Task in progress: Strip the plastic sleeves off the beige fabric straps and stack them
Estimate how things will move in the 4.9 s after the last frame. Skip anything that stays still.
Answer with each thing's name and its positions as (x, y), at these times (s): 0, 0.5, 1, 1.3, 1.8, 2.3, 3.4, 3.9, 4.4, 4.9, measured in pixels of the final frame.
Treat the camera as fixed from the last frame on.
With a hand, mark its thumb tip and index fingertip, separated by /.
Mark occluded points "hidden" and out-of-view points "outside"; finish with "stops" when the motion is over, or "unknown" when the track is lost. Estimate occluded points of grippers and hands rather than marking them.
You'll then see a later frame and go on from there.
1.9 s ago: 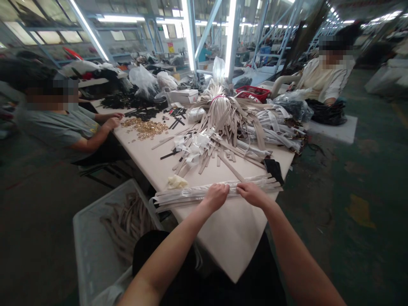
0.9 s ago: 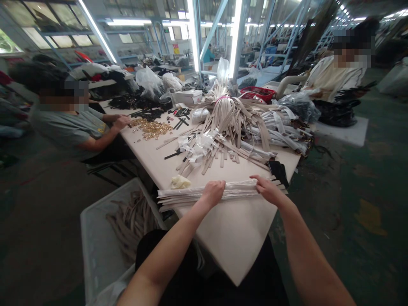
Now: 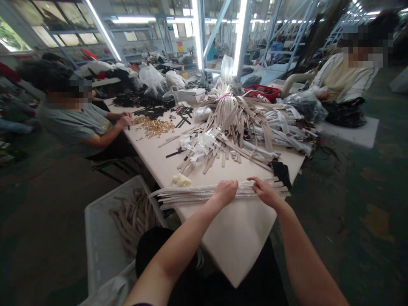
beige fabric strap: hidden hidden hidden hidden (213, 157) (236, 158) (218, 185) (239, 219) (255, 231) (257, 234)
clear plastic sleeve: hidden hidden hidden hidden (193, 158) hidden (205, 185) (212, 198) (217, 180) (208, 162)
left hand: (233, 188)/(235, 188) (237, 190)/(240, 188) (228, 194)/(231, 190) (232, 198)/(232, 187) (194, 167)/(193, 166) unknown
right hand: (257, 186)/(251, 181) (263, 188)/(262, 187) (282, 188)/(281, 187) (266, 178)/(267, 175) (207, 168)/(205, 170) (247, 161)/(245, 157) (216, 197)/(215, 196) (220, 186)/(219, 187) (255, 174)/(255, 174) (255, 178)/(256, 179)

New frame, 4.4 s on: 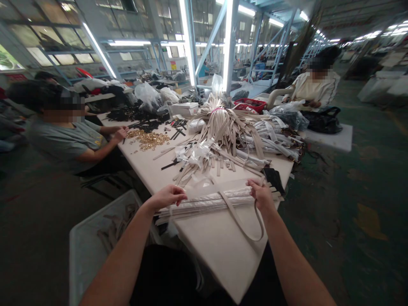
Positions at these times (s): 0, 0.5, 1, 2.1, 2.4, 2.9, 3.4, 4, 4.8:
beige fabric strap: (252, 239) (255, 241) (236, 236) (242, 250) (237, 247) (216, 204) (216, 198) (219, 208) (221, 205)
clear plastic sleeve: (214, 189) (204, 172) (205, 184) (202, 187) (200, 183) (198, 182) (201, 181) (198, 187) (198, 188)
left hand: (188, 200)/(184, 202) (161, 155)/(157, 154) (228, 203)/(229, 205) (217, 198)/(216, 204) (210, 196)/(211, 201) (214, 197)/(215, 203) (218, 199)/(219, 207) (215, 198)/(216, 203) (211, 188)/(216, 196)
right hand: (249, 181)/(249, 181) (249, 185)/(250, 187) (230, 196)/(231, 200) (218, 206)/(215, 213) (217, 211)/(216, 220) (217, 209)/(216, 216) (219, 206)/(217, 215) (221, 212)/(219, 219) (226, 212)/(223, 218)

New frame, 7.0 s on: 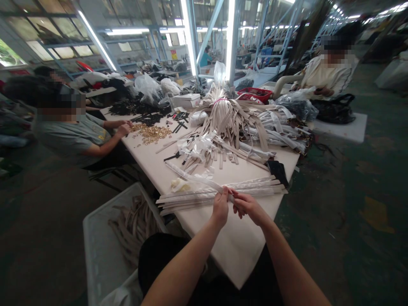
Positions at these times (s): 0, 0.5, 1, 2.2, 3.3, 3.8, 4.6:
beige fabric strap: (220, 190) (221, 188) (216, 194) (223, 202) (220, 204) stops
clear plastic sleeve: (198, 180) (214, 186) (213, 194) (221, 202) (218, 204) stops
clear plastic sleeve: hidden hidden (202, 176) (202, 176) (202, 176) (198, 178) (202, 192)
left hand: (227, 189)/(232, 194) (181, 172)/(184, 170) (154, 196)/(157, 195) (213, 226)/(215, 208) (215, 220)/(218, 209) (195, 189)/(197, 189) (194, 211)/(189, 215)
right hand: (234, 199)/(228, 200) (251, 202)/(253, 207) (270, 192)/(276, 194) (279, 197)/(286, 193) (221, 189)/(218, 187) (200, 187)/(198, 187) (217, 175)/(215, 178)

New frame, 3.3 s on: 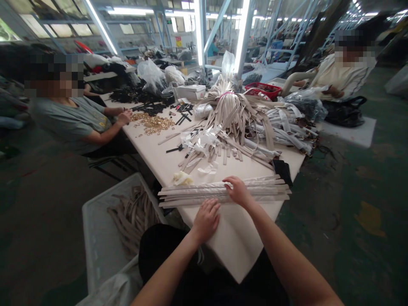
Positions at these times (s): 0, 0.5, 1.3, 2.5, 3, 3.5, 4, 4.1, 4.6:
beige fabric strap: hidden hidden hidden (197, 163) (216, 157) (231, 186) (231, 187) (230, 187) (231, 193)
clear plastic sleeve: (207, 172) (202, 172) (207, 187) (206, 193) (207, 183) (212, 183) stops
left hand: (219, 215)/(222, 205) (199, 184)/(202, 183) (199, 206)/(194, 210) (208, 209)/(208, 208) (203, 191)/(195, 185) (211, 190)/(203, 186) (216, 195)/(218, 196) (217, 197)/(217, 196) (213, 193)/(212, 196)
right hand: (227, 185)/(223, 183) (205, 181)/(202, 181) (223, 171)/(220, 173) (194, 173)/(194, 172) (220, 164)/(220, 164) (216, 195)/(216, 198) (218, 192)/(218, 198) (219, 192)/(220, 199) (219, 199)/(219, 198)

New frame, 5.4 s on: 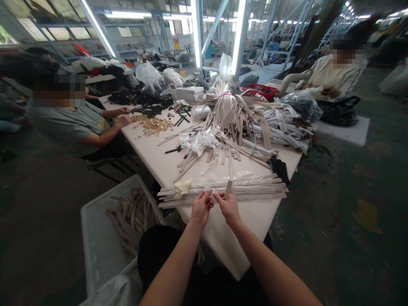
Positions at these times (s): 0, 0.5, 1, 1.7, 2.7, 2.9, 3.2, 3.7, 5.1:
beige fabric strap: (229, 189) (224, 191) (216, 198) (213, 202) (214, 198) (212, 196) (214, 201) (213, 194) (227, 201)
clear plastic sleeve: (210, 182) (206, 181) (206, 181) (203, 179) (202, 177) (199, 175) (200, 177) (200, 175) (203, 180)
left hand: (211, 193)/(211, 192) (208, 191)/(207, 194) (207, 190)/(207, 193) (204, 188)/(204, 192) (213, 193)/(213, 199) (212, 192)/(211, 197) (210, 192)/(209, 196) (215, 195)/(215, 198) (232, 213)/(234, 210)
right hand: (215, 193)/(215, 199) (220, 193)/(217, 197) (215, 199)/(213, 208) (213, 203)/(212, 211) (214, 202)/(211, 208) (215, 203)/(212, 211) (215, 205)/(212, 212) (217, 202)/(212, 209) (228, 203)/(223, 201)

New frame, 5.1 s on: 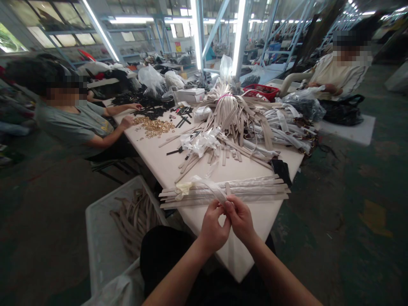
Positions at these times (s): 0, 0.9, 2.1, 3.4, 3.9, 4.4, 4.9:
beige fabric strap: (226, 202) (219, 207) (217, 201) (221, 201) (212, 196) (222, 194) (222, 192)
clear plastic sleeve: (203, 181) (197, 193) (195, 185) (207, 194) (209, 196) (219, 194) (220, 192)
crumpled pale yellow cloth: (184, 189) (184, 189) (184, 189) (184, 189) (184, 189) (184, 189) (188, 180)
left hand: (231, 214)/(234, 212) (175, 172)/(179, 172) (196, 179)/(198, 184) (198, 178)/(201, 185) (158, 184)/(161, 182) (166, 191)/(165, 190) (185, 185)/(188, 184)
right hand: (227, 204)/(223, 202) (231, 214)/(232, 220) (229, 211)/(224, 192) (231, 203)/(228, 206) (270, 200)/(274, 204) (280, 189)/(283, 191) (222, 173)/(225, 177)

